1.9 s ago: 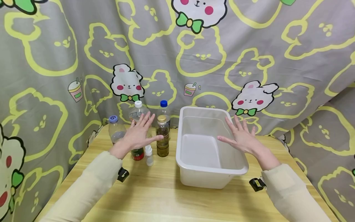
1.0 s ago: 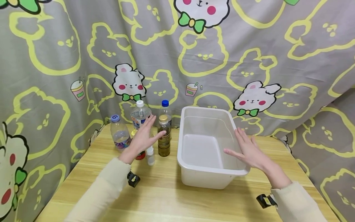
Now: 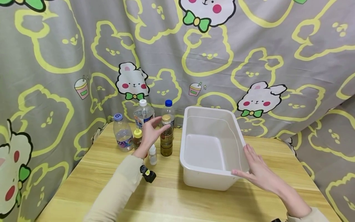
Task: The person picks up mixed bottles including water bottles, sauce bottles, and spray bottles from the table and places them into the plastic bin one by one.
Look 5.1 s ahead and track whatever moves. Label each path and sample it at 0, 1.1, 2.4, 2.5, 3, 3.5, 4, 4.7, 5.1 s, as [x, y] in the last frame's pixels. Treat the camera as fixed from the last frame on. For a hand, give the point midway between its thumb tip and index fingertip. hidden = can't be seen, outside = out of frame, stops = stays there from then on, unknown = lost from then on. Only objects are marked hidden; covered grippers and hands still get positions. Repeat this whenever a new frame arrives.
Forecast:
oil bottle with gold cap: [166, 137] [166, 137] [178, 111] [180, 108] [195, 102] [204, 107] [209, 117] [210, 125] [212, 127]
left hand: [165, 121] [168, 119] [184, 83] [187, 79] [205, 73] [214, 83] [216, 95] [216, 106] [217, 110]

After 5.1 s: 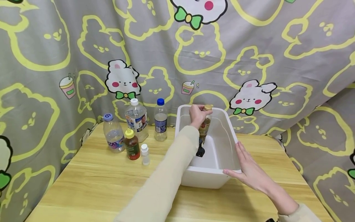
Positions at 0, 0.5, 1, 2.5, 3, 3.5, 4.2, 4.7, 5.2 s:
left hand: [210, 108] [215, 110] [215, 110] [219, 95] [208, 105] [187, 120] [156, 139] [146, 144] [144, 147]

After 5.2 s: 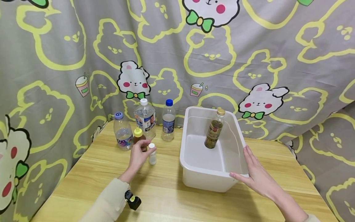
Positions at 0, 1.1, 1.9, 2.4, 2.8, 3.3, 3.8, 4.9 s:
small clear bottle with white cap: [152, 154] [153, 154] [158, 150] [167, 141] [178, 134] [192, 128] [206, 125] [215, 136]
left hand: [152, 146] [152, 147] [158, 140] [167, 132] [178, 125] [194, 117] [209, 115] [220, 128]

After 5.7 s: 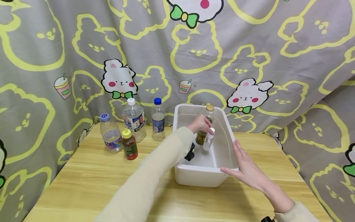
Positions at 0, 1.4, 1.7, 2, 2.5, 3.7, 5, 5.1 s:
small clear bottle with white cap: [209, 139] [207, 148] stops
left hand: [214, 132] [213, 142] [212, 140] [213, 137] [217, 125] [191, 124] [135, 145] [132, 145]

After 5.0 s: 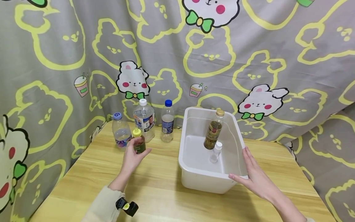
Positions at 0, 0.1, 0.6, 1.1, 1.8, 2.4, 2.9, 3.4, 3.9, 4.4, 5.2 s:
red sauce bottle with yellow cap: [139, 144] [139, 144] [139, 144] [139, 144] [140, 146] [145, 143] [152, 137] [168, 131] [191, 132] [208, 142] [218, 155]
left hand: [145, 145] [142, 144] [137, 138] [137, 134] [138, 134] [144, 130] [152, 121] [169, 113] [194, 113] [215, 126] [226, 143]

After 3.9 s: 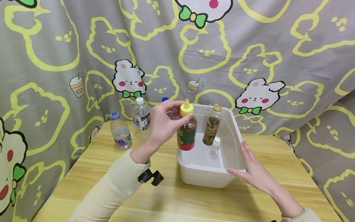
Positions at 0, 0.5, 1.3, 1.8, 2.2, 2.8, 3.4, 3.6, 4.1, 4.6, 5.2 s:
red sauce bottle with yellow cap: [186, 128] [204, 138] [215, 150] [217, 154] [218, 157] stops
left hand: [189, 110] [211, 122] [223, 138] [225, 144] [225, 148] [225, 150] [225, 150] [225, 146] [222, 136] [200, 126] [173, 118]

